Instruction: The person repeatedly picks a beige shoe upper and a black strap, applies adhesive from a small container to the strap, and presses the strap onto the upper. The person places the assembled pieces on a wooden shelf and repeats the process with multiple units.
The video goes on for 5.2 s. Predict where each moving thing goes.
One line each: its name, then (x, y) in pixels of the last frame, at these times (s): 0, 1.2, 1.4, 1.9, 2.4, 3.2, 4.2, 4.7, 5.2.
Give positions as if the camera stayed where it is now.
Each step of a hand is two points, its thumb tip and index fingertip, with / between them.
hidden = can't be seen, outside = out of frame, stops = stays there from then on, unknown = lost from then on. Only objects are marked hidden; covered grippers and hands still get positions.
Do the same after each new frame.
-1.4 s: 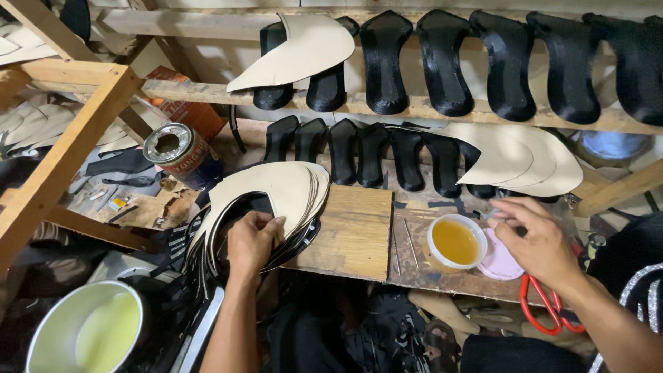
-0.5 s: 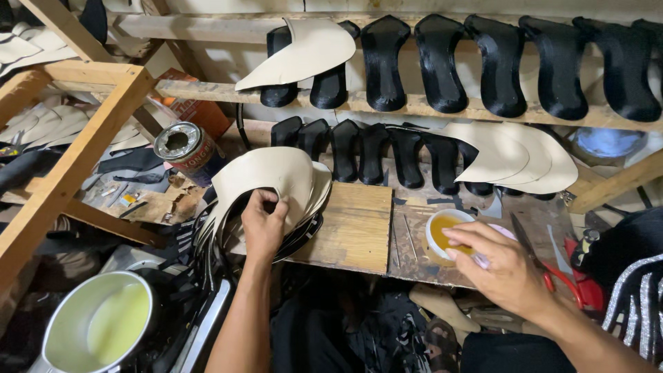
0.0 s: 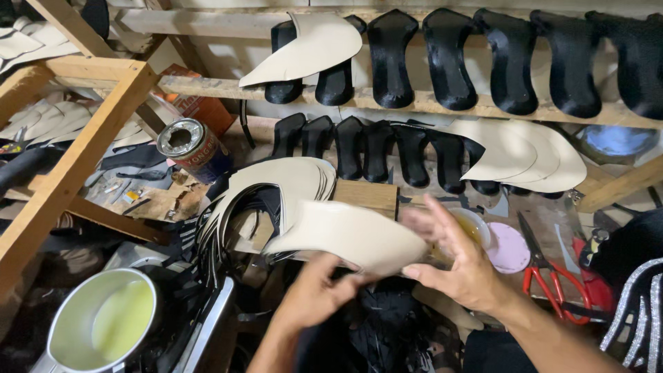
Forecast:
beige shoe upper with black strap: (360, 236) (364, 339) (383, 362) (402, 372) (398, 367) (381, 322) (380, 242) (430, 164) (441, 156)
left hand: (357, 277)/(350, 260) (367, 300)/(377, 294) (385, 308)/(395, 301) (392, 323)/(406, 301) (387, 322)/(404, 298) (309, 269)/(314, 246) (336, 277)/(339, 261) (352, 316)/(349, 306) (362, 308)/(357, 297)
right hand: (414, 265)/(427, 195) (452, 293)/(462, 298) (443, 318)/(438, 299) (420, 317)/(408, 297) (416, 307)/(401, 289) (393, 348)/(413, 296) (410, 258)/(424, 206) (442, 160)/(452, 144) (455, 144)/(460, 141)

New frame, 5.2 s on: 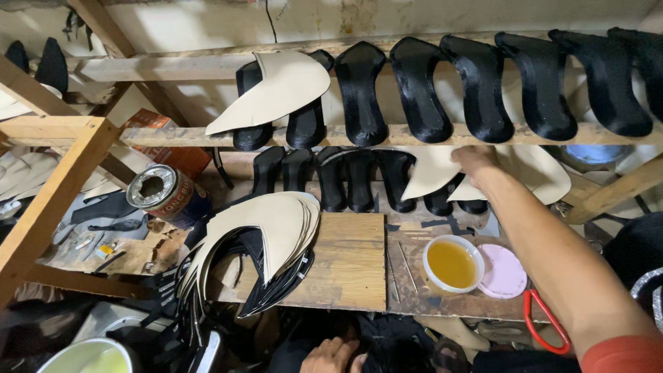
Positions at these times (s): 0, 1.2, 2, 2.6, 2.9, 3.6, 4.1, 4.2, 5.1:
beige shoe upper with black strap: (433, 168) (488, 183) stops
beige shoe upper with black strap: (277, 220) (277, 220) (293, 224) (276, 231) (272, 233) (411, 337) (389, 361) (391, 365) outside
left hand: (364, 356)/(357, 342) (303, 274)/(277, 264) (308, 276)/(291, 258) (305, 278)/(287, 280) (306, 276)/(298, 286) (267, 350)/(272, 320) (353, 352)/(364, 332) (363, 350)/(375, 334) outside/(445, 345)
right hand: (447, 153)/(452, 149) (488, 235)/(485, 210) (491, 309)/(473, 277) (468, 336)/(447, 303) (449, 344)/(426, 306) outside/(454, 299) (470, 328)/(472, 283) (478, 328)/(483, 295) (460, 367)/(451, 348)

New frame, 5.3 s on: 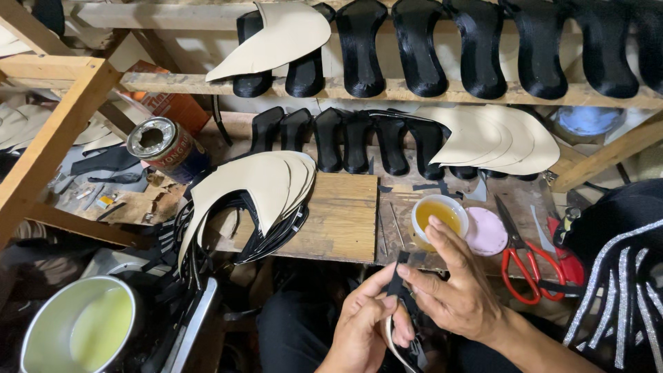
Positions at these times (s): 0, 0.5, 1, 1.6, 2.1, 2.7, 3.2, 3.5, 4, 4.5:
beige shoe upper with black strap: (404, 340) (391, 335) (389, 333) (402, 296) (375, 247) (411, 125) (443, 129) (436, 128) (440, 144) (440, 144)
beige shoe upper with black strap: (263, 180) (263, 180) (263, 180) (263, 180) (263, 180) (263, 180) (263, 180) (263, 180) (271, 180) (325, 212)
left hand: (390, 300)/(404, 265) (381, 298)/(394, 261) (370, 289)/(385, 259) (360, 275)/(370, 251) (320, 245)/(329, 236) (338, 282)/(334, 268) (346, 274)/(342, 265) (290, 220)/(282, 211) (279, 211)/(259, 208) (341, 262)/(327, 259)
right hand: (416, 283)/(401, 268) (415, 272)/(395, 253) (418, 272)/(402, 246) (407, 311)/(403, 253) (393, 260)/(403, 205) (423, 114)/(438, 94) (454, 118)/(473, 104) (446, 135)/(454, 111) (445, 209)/(444, 186) (411, 254)/(414, 202)

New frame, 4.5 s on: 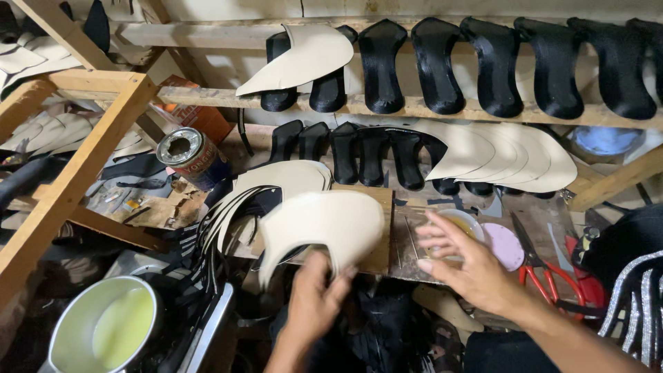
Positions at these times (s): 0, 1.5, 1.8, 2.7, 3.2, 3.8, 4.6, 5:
beige shoe upper with black strap: (337, 221) (381, 335) (402, 350) (410, 357) (401, 353) (411, 319) (367, 251) (381, 152)
left hand: (351, 271)/(336, 268) (377, 284)/(388, 282) (398, 304)/(410, 281) (397, 316)/(409, 283) (388, 308)/(401, 277) (291, 255)/(296, 230) (319, 233)/(324, 226) (315, 204)/(317, 187)
right hand: (426, 265)/(431, 211) (458, 285)/(456, 280) (434, 308)/(424, 276) (421, 289)/(404, 275) (425, 292)/(410, 266) (419, 332)/(415, 279) (383, 257)/(379, 211) (400, 155)/(409, 127)

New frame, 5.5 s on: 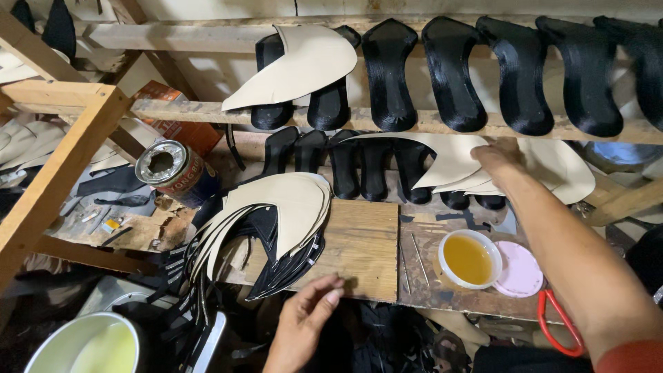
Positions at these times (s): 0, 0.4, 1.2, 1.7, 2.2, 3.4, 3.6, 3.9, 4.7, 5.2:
beige shoe upper with black strap: (453, 161) (453, 162) (450, 182) stops
beige shoe upper with black strap: (295, 200) (295, 201) (395, 306) outside (388, 369) outside outside outside outside outside
left hand: (335, 296)/(339, 278) (299, 239)/(275, 227) outside/(371, 332) (299, 337)/(301, 309) (373, 333)/(391, 321) outside/(462, 359) outside/(466, 369) outside outside outside/(388, 355)
right hand: (471, 154)/(480, 151) (469, 178)/(476, 148) (431, 334)/(433, 262) (460, 365)/(461, 322) (476, 330)/(488, 322) outside outside outside outside/(473, 370) outside/(461, 341)

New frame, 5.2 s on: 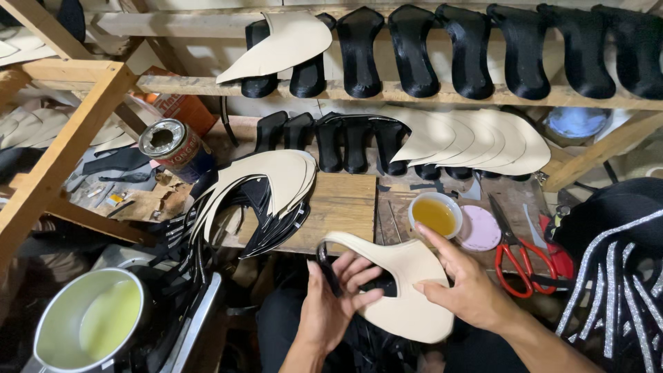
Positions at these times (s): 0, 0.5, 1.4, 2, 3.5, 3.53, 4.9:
beige shoe upper with black strap: (416, 285) (389, 283) (324, 171) (391, 128) (408, 143) stops
beige shoe upper with black strap: (282, 173) (282, 173) (282, 173) (282, 173) (275, 161) (275, 158) (348, 313)
left hand: (314, 264)/(356, 253) (372, 303)/(374, 294) (262, 193)/(232, 171) (294, 202)/(294, 193) (278, 189)/(270, 188) (279, 190)/(271, 188) (334, 275)/(342, 268)
right hand: (420, 288)/(417, 226) (397, 290)/(380, 223) (352, 181)/(353, 140) (403, 117)/(408, 110) (388, 238)/(380, 213) (388, 239)/(381, 214) (429, 257)/(436, 233)

